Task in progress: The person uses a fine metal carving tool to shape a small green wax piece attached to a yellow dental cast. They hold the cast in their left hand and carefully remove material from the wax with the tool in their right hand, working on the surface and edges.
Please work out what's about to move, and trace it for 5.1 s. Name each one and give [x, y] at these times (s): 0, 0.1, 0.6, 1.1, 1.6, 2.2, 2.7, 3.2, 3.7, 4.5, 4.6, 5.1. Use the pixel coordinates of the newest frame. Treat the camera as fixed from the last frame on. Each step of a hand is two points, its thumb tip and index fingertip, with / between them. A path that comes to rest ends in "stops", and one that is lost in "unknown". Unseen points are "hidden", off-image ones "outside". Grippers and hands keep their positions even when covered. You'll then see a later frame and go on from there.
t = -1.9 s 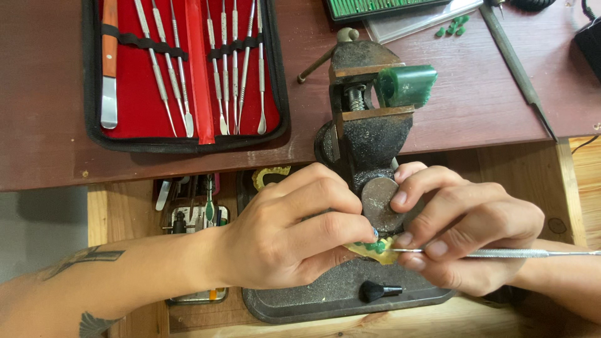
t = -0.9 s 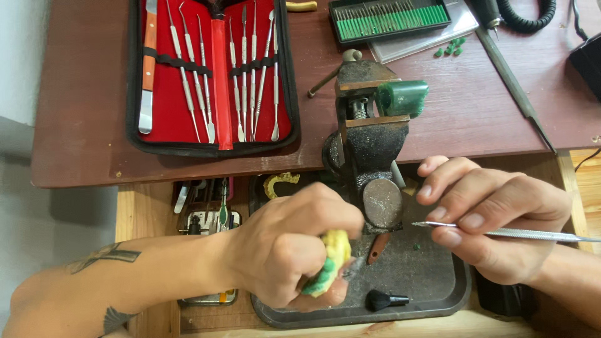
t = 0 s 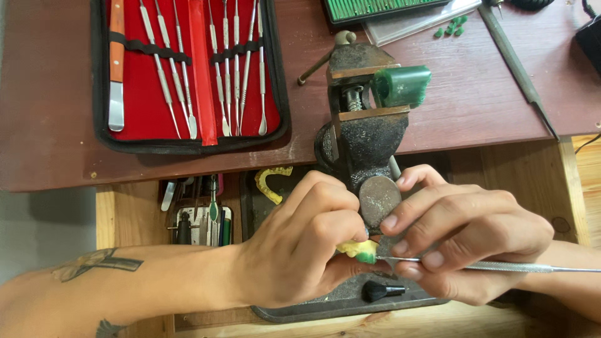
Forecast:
yellow dental cast with green wax: [358, 250] [359, 250] [372, 253] [373, 254] [372, 252] [370, 246] [366, 251] [364, 246] stops
fine metal carving tool: [493, 266] [491, 267] [489, 267] [488, 266] [484, 265] [480, 267] [483, 287] [470, 305] [472, 303] stops
left hand: [374, 267]/[357, 233] [379, 269]/[360, 232] [365, 249]/[356, 241] [358, 242]/[359, 245] [355, 248]/[352, 249] [353, 251]/[356, 251] [353, 270]/[351, 269] [351, 263]/[347, 267] stops
right hand: [401, 270]/[439, 266] [400, 273]/[437, 270] [403, 271]/[436, 271] [399, 268]/[439, 270] [403, 271]/[438, 272] [403, 273]/[434, 276] [419, 292]/[428, 293] [440, 307]/[421, 308] [419, 299]/[419, 299] stops

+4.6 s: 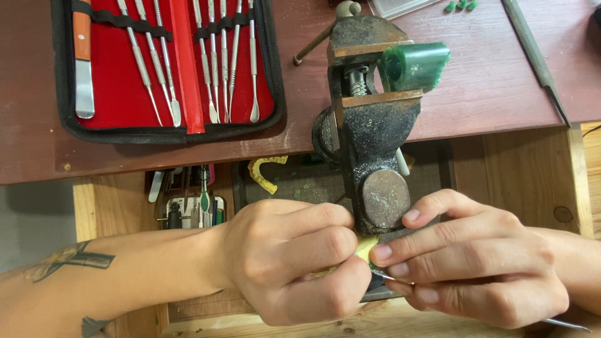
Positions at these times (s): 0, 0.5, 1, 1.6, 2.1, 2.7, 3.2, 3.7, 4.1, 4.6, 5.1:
fine metal carving tool: [484, 302] [483, 304] [495, 262] [493, 256] [495, 258] [496, 259] [494, 256] [494, 254] [494, 259] stops
left hand: [352, 265]/[349, 269] [353, 268]/[349, 270] [355, 254]/[350, 255] [354, 242]/[346, 250] [361, 240]/[359, 251] [372, 249]/[357, 261] [367, 244]/[354, 262] [368, 241]/[353, 259] [368, 231]/[353, 260] stops
right hand: [427, 299]/[422, 300] [427, 303]/[421, 300] [409, 273]/[444, 268] [403, 274]/[438, 263] [404, 276]/[440, 266] [404, 278]/[441, 268] [404, 272]/[440, 265] [411, 270]/[442, 260] [409, 272]/[442, 263] stops

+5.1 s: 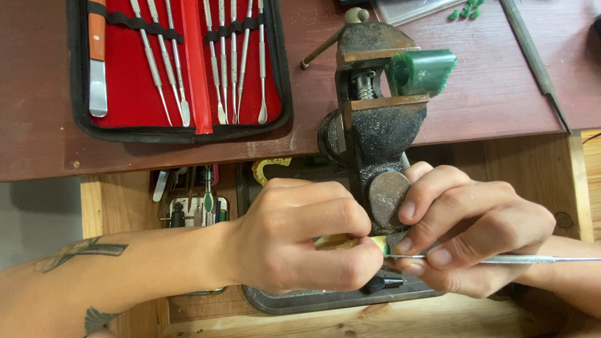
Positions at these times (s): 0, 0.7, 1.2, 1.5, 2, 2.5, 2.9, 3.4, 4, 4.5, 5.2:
yellow dental cast with green wax: [377, 243] [378, 243] [378, 243] [378, 244] [350, 251] stops
left hand: [374, 228]/[360, 257] [373, 227]/[361, 258] [373, 226]/[360, 258] [376, 235]/[361, 255] [394, 263]/[385, 243] [393, 260]/[380, 245] [392, 255]/[381, 244] [391, 254]/[378, 243] [390, 255]/[378, 243] [391, 254]/[377, 244] [393, 250]/[379, 245]
right hand: [412, 270]/[444, 262] [412, 270]/[446, 263] [413, 270]/[446, 264] [413, 265]/[450, 261] [420, 265]/[470, 268] [409, 268]/[454, 269] [411, 265]/[457, 269] [409, 262]/[451, 266] stops

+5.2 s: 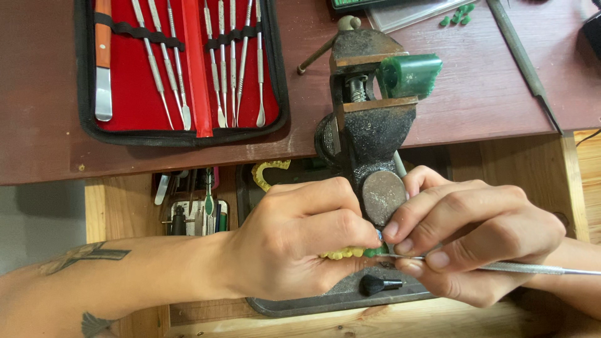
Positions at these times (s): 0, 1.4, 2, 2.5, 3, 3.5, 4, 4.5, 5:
yellow dental cast with green wax: [349, 253] [371, 257] [368, 256] [368, 253] [367, 253] [364, 255] [358, 251] [358, 248] [356, 246]
fine metal carving tool: [494, 266] [506, 283] [502, 281] [498, 279] [497, 279] [497, 283] [507, 234] [502, 225] [500, 225]
left hand: [387, 250]/[374, 245] [367, 261]/[385, 225] [367, 257]/[384, 223] [365, 255]/[384, 220] [366, 255]/[383, 219] [363, 253]/[382, 224] [365, 251]/[382, 227] [371, 243]/[384, 225] [367, 239]/[381, 225]
right hand: [404, 270]/[444, 266] [413, 263]/[447, 265] [407, 256]/[442, 264] [403, 252]/[441, 266] [408, 253]/[441, 267] [404, 259]/[440, 270] [427, 257]/[457, 246] [417, 250]/[450, 240] [414, 251]/[447, 241]

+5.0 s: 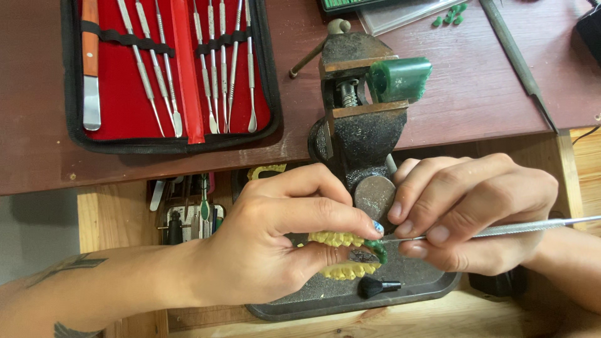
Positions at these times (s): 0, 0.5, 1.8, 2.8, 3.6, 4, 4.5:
yellow dental cast with green wax: [348, 252] [348, 250] [349, 249] [349, 247] [349, 249] [349, 251] [359, 262]
fine metal carving tool: [494, 229] [495, 228] [495, 227] [493, 228] [498, 234] [502, 232] [497, 264]
left hand: [360, 244]/[373, 230] [357, 241]/[374, 231] [350, 235]/[373, 234] [360, 245]/[373, 233] [359, 254]/[377, 236] [358, 255]/[375, 231] [378, 259]/[382, 233]
right hand: [408, 256]/[440, 245] [408, 255]/[440, 244] [408, 257]/[440, 243] [409, 262]/[439, 248] [411, 266]/[442, 252] [426, 256]/[454, 244] [419, 265]/[448, 258]

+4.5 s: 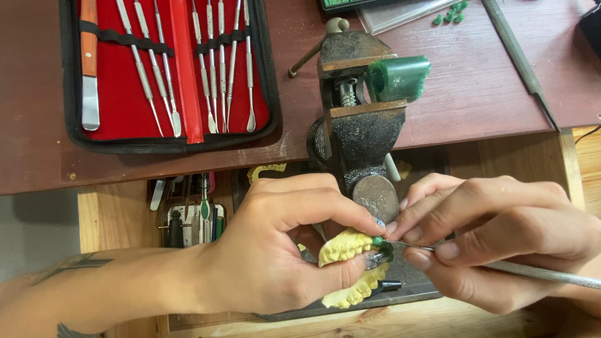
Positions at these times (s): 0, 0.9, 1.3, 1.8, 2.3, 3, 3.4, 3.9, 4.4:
yellow dental cast with green wax: [357, 263] [356, 263] [356, 264] [353, 263] [350, 260] [349, 258] [348, 255] stops
fine metal carving tool: [496, 265] [493, 267] [492, 270] [496, 264] [495, 227] [497, 229] [496, 232] [496, 238] [496, 241]
left hand: [375, 260]/[379, 234] [378, 257]/[379, 231] [376, 254]/[379, 228] [369, 258]/[376, 228] [365, 258]/[374, 228] [365, 255]/[377, 233] [362, 255]/[375, 233] stops
right hand: [417, 266]/[446, 259] [414, 273]/[442, 264] [423, 276]/[437, 265] [419, 269]/[445, 265] [413, 256]/[441, 245] [416, 262]/[442, 248] [409, 263]/[440, 251] [420, 267]/[441, 254] [421, 273]/[439, 260]

